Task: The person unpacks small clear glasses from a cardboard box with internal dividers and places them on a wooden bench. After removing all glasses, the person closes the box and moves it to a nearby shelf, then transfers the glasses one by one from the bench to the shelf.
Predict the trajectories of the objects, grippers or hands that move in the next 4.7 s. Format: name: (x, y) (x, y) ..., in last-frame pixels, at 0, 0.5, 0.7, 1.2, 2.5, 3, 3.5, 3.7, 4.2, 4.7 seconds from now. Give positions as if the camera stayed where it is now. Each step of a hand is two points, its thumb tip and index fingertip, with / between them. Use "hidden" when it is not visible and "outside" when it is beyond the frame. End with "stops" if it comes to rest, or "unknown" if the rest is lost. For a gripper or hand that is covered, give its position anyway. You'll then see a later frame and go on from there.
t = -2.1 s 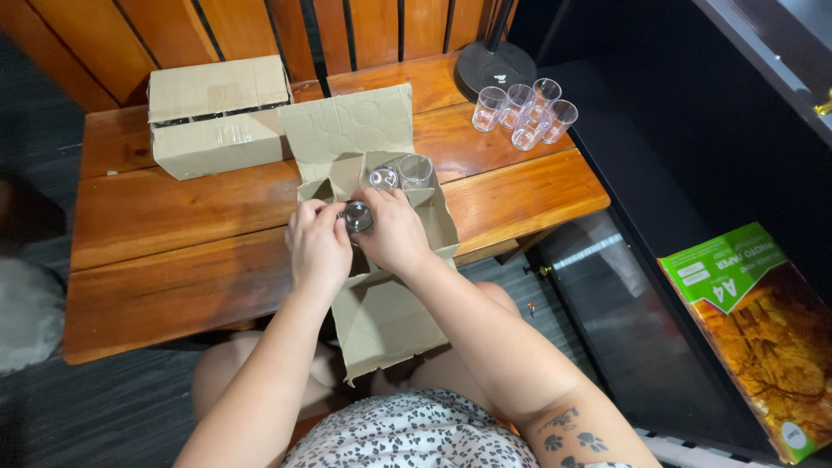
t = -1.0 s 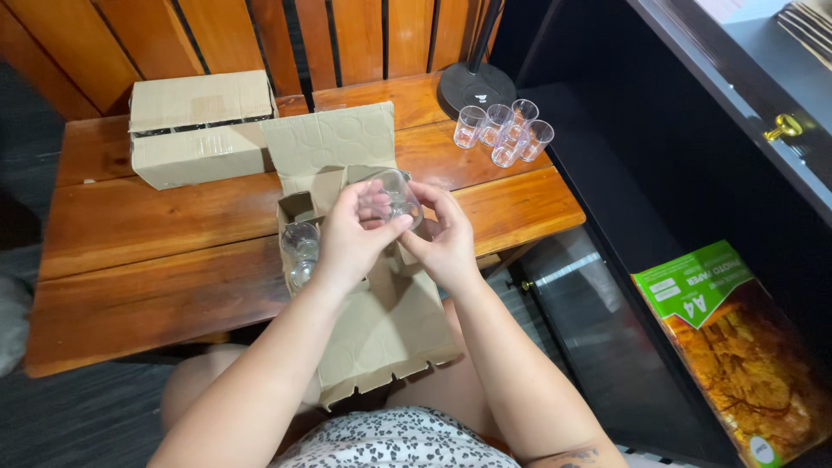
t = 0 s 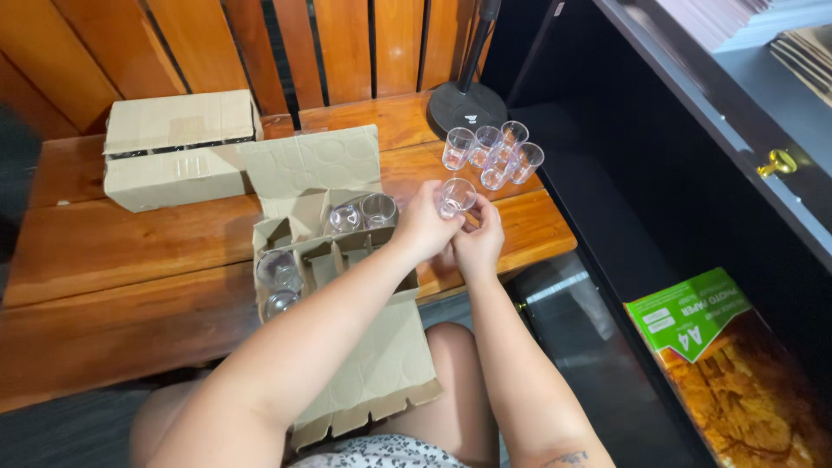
small clear glass: (455, 199) (462, 175) stops
left hand: (463, 220)/(442, 183) (469, 194)/(449, 170) (472, 192)/(451, 168) (472, 194)/(456, 175) (383, 230)/(381, 211) (260, 320)/(255, 296) (261, 329)/(259, 300) (262, 328)/(258, 299) (266, 327)/(259, 302) (260, 319)/(258, 299)
right hand: (449, 219)/(472, 193) (456, 191)/(470, 174) (462, 191)/(471, 176) (462, 186)/(479, 178) (455, 197)/(463, 198) (322, 261)/(320, 248) (290, 322)/(269, 293) (289, 327)/(268, 293) (291, 328)/(264, 297) (291, 330)/(267, 287)

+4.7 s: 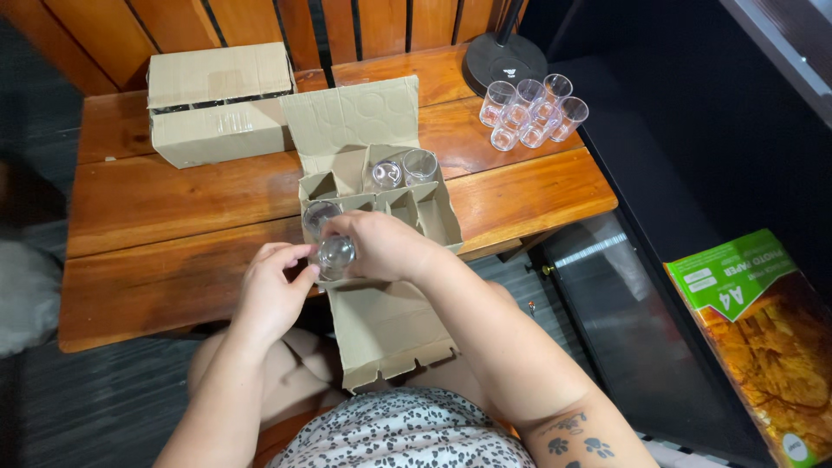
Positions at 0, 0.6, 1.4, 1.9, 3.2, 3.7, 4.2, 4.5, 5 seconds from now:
small clear glass: (335, 254) (406, 191) (532, 171) (575, 171) (578, 144) stops
left hand: (315, 268)/(311, 250) (384, 185)/(379, 184) (548, 202)/(521, 151) (586, 191)/(567, 152) (589, 168)/(566, 144) (578, 199)/(563, 172) (405, 206)/(404, 183) (316, 223)/(308, 200) (307, 250)/(296, 212)
right hand: (348, 278)/(324, 236) (401, 219)/(406, 153) (513, 191)/(555, 153) (557, 182)/(592, 163) (564, 158)/(597, 137) (592, 168)/(615, 148) (559, 162)/(568, 154) (462, 170)/(466, 160) (327, 245)/(332, 204)

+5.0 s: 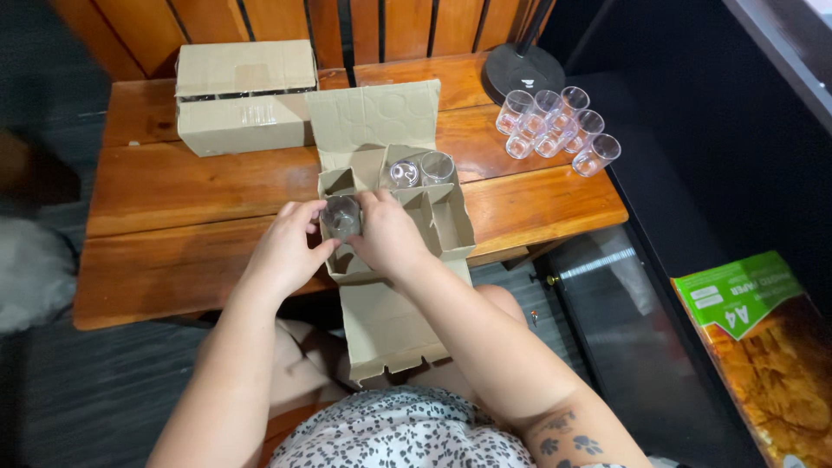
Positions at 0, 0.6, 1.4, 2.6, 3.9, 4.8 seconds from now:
small clear glass: (341, 217) (338, 214) (342, 214) (553, 179) (569, 160) (573, 158)
left hand: (332, 245)/(323, 207) (329, 240)/(321, 205) (334, 237)/(326, 194) (553, 196)/(552, 156) (569, 184)/(551, 154) (556, 211)/(546, 189)
right hand: (352, 241)/(358, 201) (344, 244)/(348, 200) (341, 242)/(352, 199) (538, 196)/(571, 170) (558, 171)/(584, 168) (575, 183)/(585, 189)

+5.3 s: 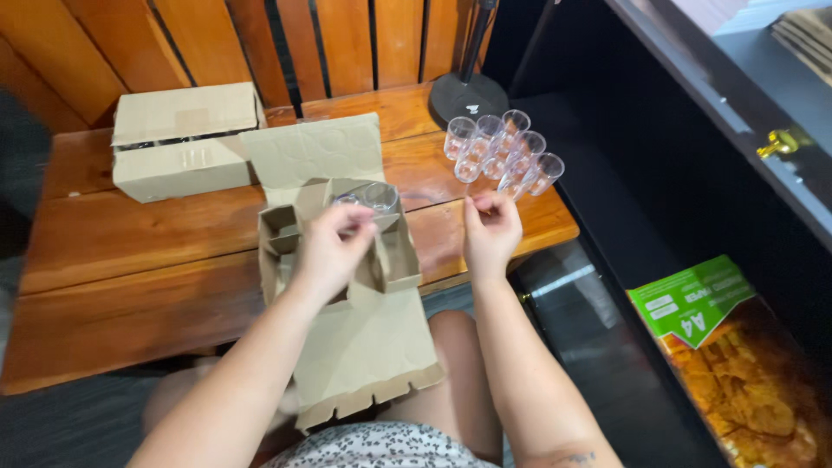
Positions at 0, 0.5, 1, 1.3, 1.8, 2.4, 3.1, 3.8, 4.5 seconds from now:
small clear glass: (347, 203) (347, 204) (346, 205) (345, 204) (354, 189) (405, 175) (458, 189) (487, 177) (487, 179)
left hand: (372, 227)/(372, 213) (328, 213)/(330, 204) (332, 215)/(335, 207) (331, 216)/(334, 206) (329, 203)/(330, 184) (401, 185)/(389, 183) (467, 211)/(449, 182) (486, 196)/(469, 178) (491, 201)/(480, 185)
right hand: (468, 197)/(481, 208) (347, 207)/(352, 191) (349, 210)/(352, 199) (347, 211)/(351, 201) (339, 199)/(348, 171) (403, 196)/(427, 167) (457, 209)/(479, 186) (477, 196)/(498, 185) (488, 200)/(502, 194)

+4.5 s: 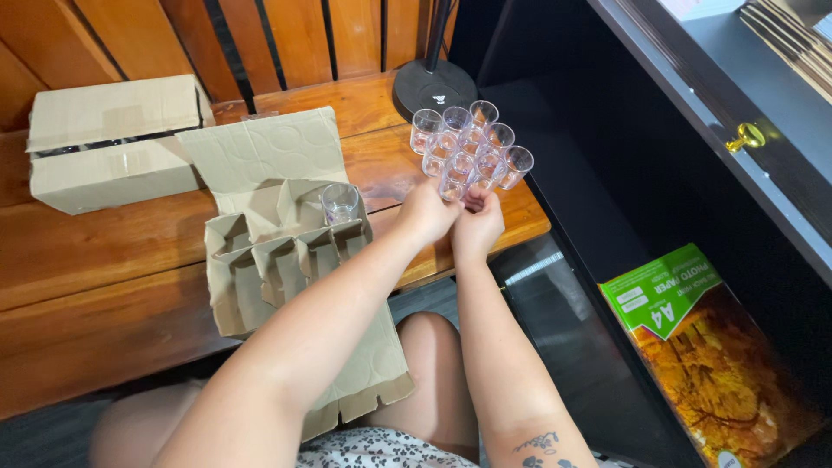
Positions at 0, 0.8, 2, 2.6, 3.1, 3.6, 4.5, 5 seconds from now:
small clear glass: (341, 204) (338, 202) (338, 201) (382, 173) (471, 201) (483, 200) stops
left hand: (458, 201)/(447, 184) (332, 220)/(323, 205) (337, 224)/(326, 198) (383, 199)/(365, 166) (475, 217)/(463, 188) (480, 219)/(469, 198) (485, 239)/(469, 209) (296, 390)/(299, 356)
right hand: (456, 199)/(471, 193) (402, 206)/(409, 204) (340, 221)/(351, 186) (373, 212)/(393, 149) (463, 224)/(488, 192) (470, 217)/(498, 190) (466, 220)/(500, 194) (458, 329)/(459, 314)

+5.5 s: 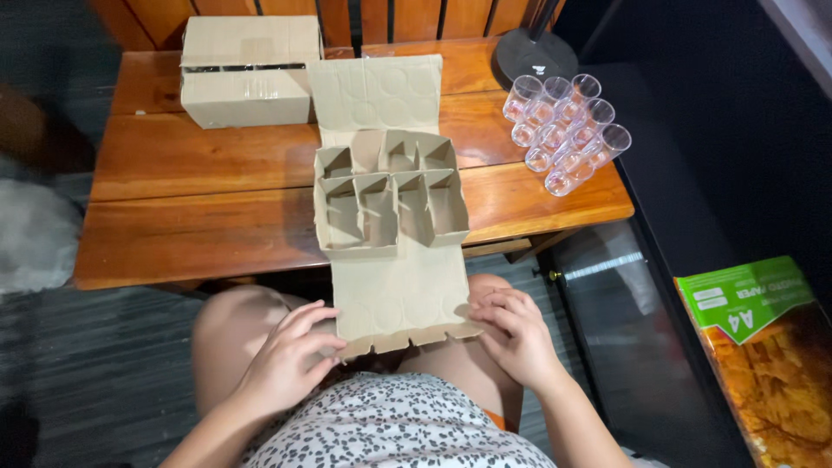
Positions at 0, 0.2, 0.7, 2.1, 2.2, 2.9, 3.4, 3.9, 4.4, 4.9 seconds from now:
cardboard box with dividers: (390, 195) (392, 196) (387, 196) (389, 184) (389, 184) (389, 184) (389, 180) (407, 181) (411, 186) (414, 188)
left hand: (335, 359)/(343, 350) (337, 348)/(342, 344) (339, 248)/(339, 223) (352, 208)/(341, 197) (354, 209)/(342, 196) (362, 206)/(352, 212) (363, 195)/(316, 163) (346, 133)/(318, 114) (364, 116)/(334, 103) (333, 98)/(345, 102)
right hand: (476, 329)/(473, 315) (473, 326)/(473, 320) (450, 255)/(460, 214) (452, 199)/(449, 189) (451, 198)/(446, 188) (443, 191)/(446, 190) (430, 184)/(454, 153) (438, 195)/(452, 168) (383, 152)/(390, 138) (388, 155)/(404, 166)

